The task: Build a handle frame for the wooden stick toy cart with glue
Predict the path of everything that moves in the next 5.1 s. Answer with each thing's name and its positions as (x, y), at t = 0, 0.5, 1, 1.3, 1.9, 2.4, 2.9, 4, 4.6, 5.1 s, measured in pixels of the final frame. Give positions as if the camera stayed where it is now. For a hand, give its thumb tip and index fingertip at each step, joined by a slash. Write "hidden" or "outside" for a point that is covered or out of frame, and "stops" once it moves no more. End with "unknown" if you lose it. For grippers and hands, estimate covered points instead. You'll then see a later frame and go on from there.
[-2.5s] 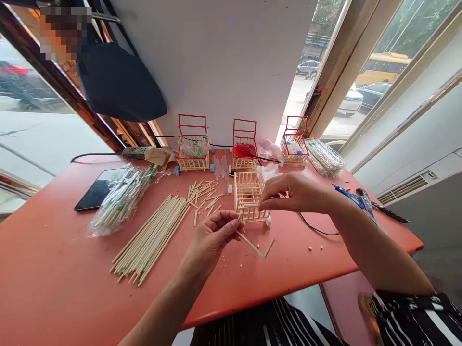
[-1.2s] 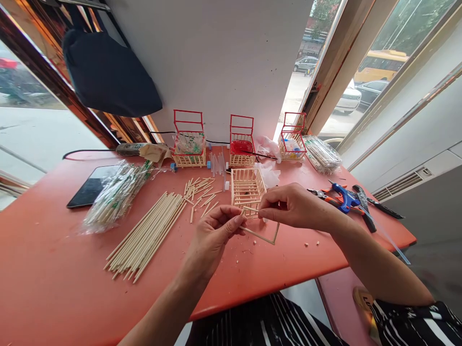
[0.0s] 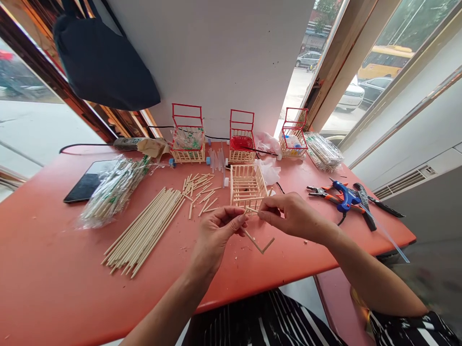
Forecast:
L-shaped wooden stick piece: (256, 244) (253, 249) (254, 248) (254, 244) (247, 248) (239, 251) (238, 251) (240, 254) (245, 264) (244, 255)
L-shaped wooden stick piece: (251, 210) (252, 211) (253, 211) (254, 211) (254, 216) (251, 216) (250, 215) (254, 222) (259, 222) (260, 217)
left hand: (249, 216)/(244, 212) (251, 217)/(246, 215) (250, 216)/(246, 214) (247, 212)/(248, 212) (252, 220)/(249, 218) (250, 219)/(246, 217) (248, 218)/(245, 217) (253, 225)/(244, 225) (259, 228)/(249, 231) (256, 231)/(252, 232)
right hand: (260, 213)/(268, 222) (260, 216)/(267, 225) (259, 216)/(261, 221) (262, 216)/(266, 223) (261, 219)/(264, 229) (258, 220)/(261, 229) (255, 220)/(261, 229) (252, 228)/(252, 229) (251, 227)/(258, 232) (256, 222)/(262, 228)

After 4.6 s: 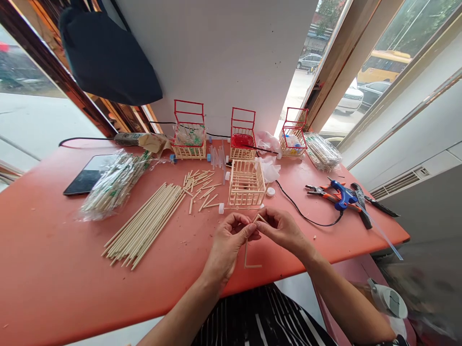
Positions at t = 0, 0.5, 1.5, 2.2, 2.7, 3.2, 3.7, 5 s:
L-shaped wooden stick piece: (245, 256) (244, 248) hidden (194, 231) stops
L-shaped wooden stick piece: (259, 217) (260, 212) (260, 216) (252, 220) stops
left hand: (259, 222)/(249, 226) (256, 225)/(252, 227) (219, 221)/(221, 212) (247, 229)/(248, 221) (246, 228)/(251, 221) (245, 228)/(250, 223) (245, 230)/(250, 224) (244, 230)/(250, 219)
right hand: (251, 222)/(258, 227) (256, 218)/(261, 223) (258, 222)/(265, 228) (256, 223)/(253, 232) (256, 225)/(252, 235) (255, 227)/(252, 239) stops

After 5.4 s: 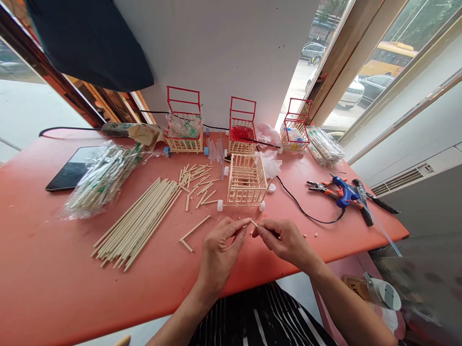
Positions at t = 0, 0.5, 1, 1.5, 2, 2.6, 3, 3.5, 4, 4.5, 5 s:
L-shaped wooden stick piece: (193, 230) (193, 230) (193, 230) (193, 230) (193, 230) (192, 230) (199, 240) (216, 226) (217, 229) stops
L-shaped wooden stick piece: (253, 223) (252, 220) (249, 223) (249, 227) (249, 227) (248, 223) (238, 225) (223, 230) stops
left hand: (245, 228)/(252, 218) (234, 225)/(240, 213) (244, 233)/(245, 223) (242, 233)/(247, 226) (242, 232)/(244, 229) (183, 241)/(184, 247) (182, 242)/(181, 249) (206, 232)/(209, 229) (209, 232)/(213, 231) stops
right hand: (258, 229)/(254, 240) (256, 226)/(253, 238) (253, 228)/(251, 242) (252, 234)/(250, 246) (252, 233)/(249, 246) (252, 229)/(251, 243) (240, 232)/(241, 245) (225, 237)/(224, 252) stops

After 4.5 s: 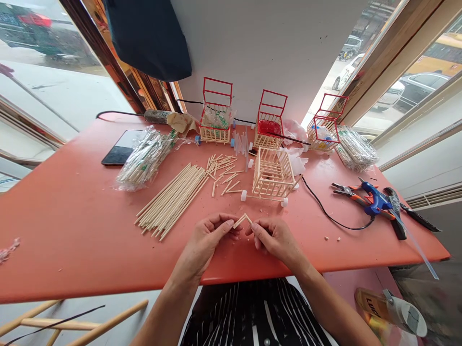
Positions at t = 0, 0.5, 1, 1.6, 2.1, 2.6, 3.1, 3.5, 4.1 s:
L-shaped wooden stick piece: (243, 218) (242, 219) (242, 219) (251, 221) (258, 227) (262, 233) stops
L-shaped wooden stick piece: (248, 218) (248, 219) (248, 219) (256, 222) (262, 226) (264, 233) (267, 233) stops
left hand: (236, 221)/(238, 221) (237, 220)/(238, 221) (238, 220)/(239, 220) (248, 227)/(250, 218) (257, 228)/(259, 230) (261, 231)/(266, 233) (263, 235)/(266, 223) (263, 233)/(270, 233) (265, 236)/(264, 222)
right hand: (252, 225)/(247, 238) (250, 224)/(247, 237) (249, 224)/(246, 238) (259, 227)/(253, 239) (264, 232)/(260, 245) (266, 237)/(260, 244) (273, 232)/(267, 239) stops

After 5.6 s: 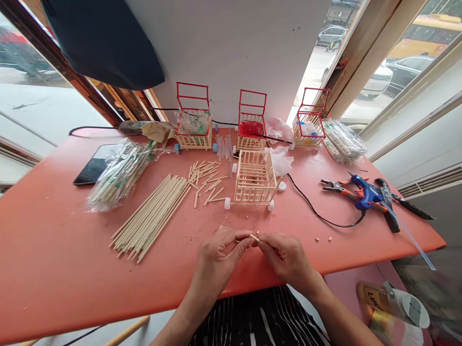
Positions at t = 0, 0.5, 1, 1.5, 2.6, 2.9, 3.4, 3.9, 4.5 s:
L-shaped wooden stick piece: (222, 229) (221, 229) (231, 236) (246, 244) (259, 234) (258, 233) (261, 233) (265, 242) (281, 233)
L-shaped wooden stick piece: (255, 237) (250, 243) (251, 227) (260, 219) (263, 222) (265, 220) (270, 219) (273, 222) (287, 216)
left hand: (251, 239)/(255, 237) (247, 241)/(253, 246) (217, 234)/(219, 227) (231, 235)/(231, 239) (253, 237)/(258, 238) (254, 237)/(256, 233) (259, 237)/(264, 235) (263, 244)/(270, 255) (229, 223)/(232, 233)
right hand: (258, 243)/(251, 251) (254, 247)/(255, 262) (256, 233)/(252, 245) (255, 229)/(249, 235) (262, 232)/(255, 239) (263, 230)/(256, 234) (268, 229)/(261, 234) (270, 232)/(266, 241) (285, 226)/(280, 242)

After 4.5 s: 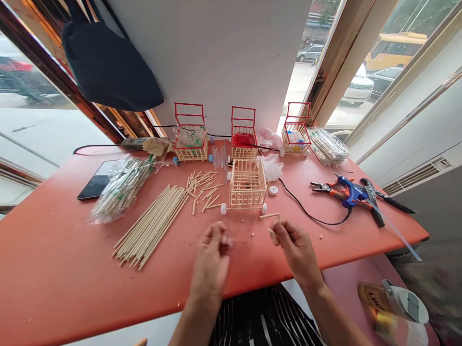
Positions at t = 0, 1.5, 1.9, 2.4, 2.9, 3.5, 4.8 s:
L-shaped wooden stick piece: (271, 232) (270, 222) stops
L-shaped wooden stick piece: (276, 215) (279, 217) (269, 224) (265, 234) (262, 235) (256, 248) (253, 252)
left hand: (223, 225)/(227, 235) (253, 235)/(257, 238) (251, 230)/(253, 217) (259, 231)/(264, 226) (252, 233)/(260, 226) (252, 242)/(255, 256) (250, 248)/(255, 259)
right hand: (275, 225)/(271, 240) (276, 224)/(269, 233) (269, 231)/(265, 243) (261, 238)/(258, 250) (260, 239)/(256, 250) (254, 252)/(252, 263) (251, 253)/(253, 266)

